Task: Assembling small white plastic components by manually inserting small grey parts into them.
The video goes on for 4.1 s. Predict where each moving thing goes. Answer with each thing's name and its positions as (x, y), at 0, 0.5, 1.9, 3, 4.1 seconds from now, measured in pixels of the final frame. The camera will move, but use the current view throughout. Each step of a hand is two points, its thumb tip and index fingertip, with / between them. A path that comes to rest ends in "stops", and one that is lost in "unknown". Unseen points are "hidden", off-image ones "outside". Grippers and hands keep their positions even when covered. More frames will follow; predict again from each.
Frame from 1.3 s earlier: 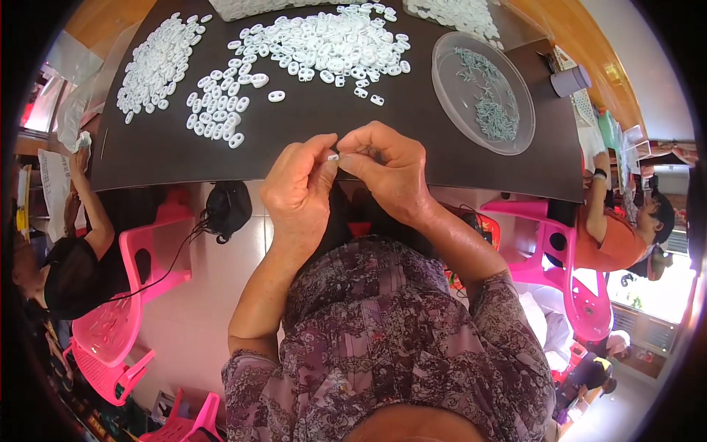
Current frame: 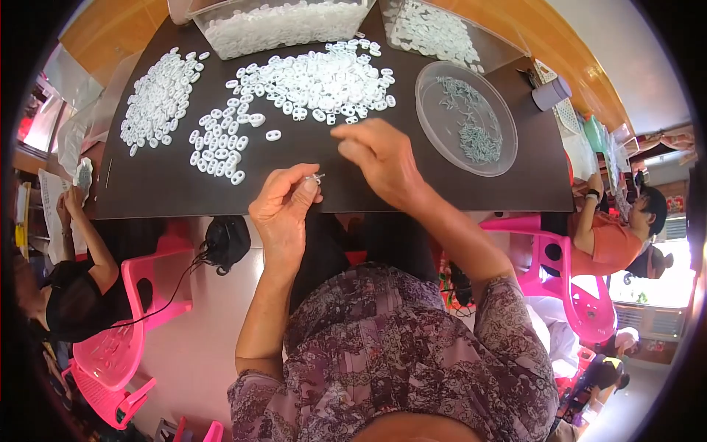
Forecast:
white oval two-hole plastic piece: hidden (320, 138) (320, 171) (320, 171) (315, 177)
right hand: (344, 146)/(339, 138) (335, 136)/(327, 133) (330, 170)/(320, 164) (326, 169)/(319, 161) (326, 178)/(321, 172)

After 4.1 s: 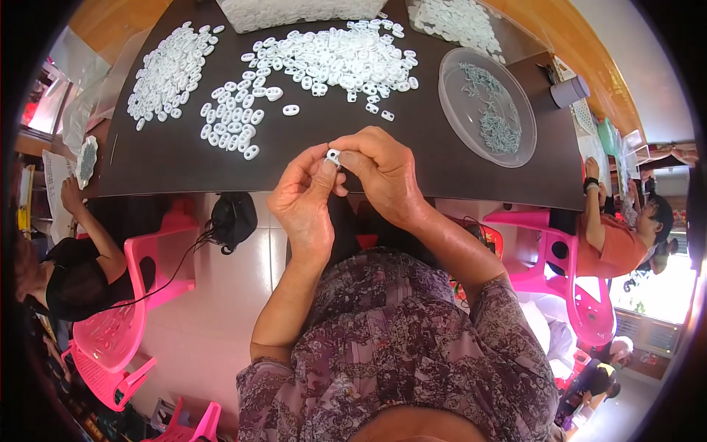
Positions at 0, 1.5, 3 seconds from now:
left hand: (330, 162)/(326, 146) (320, 163)/(320, 148) (314, 169)/(310, 152)

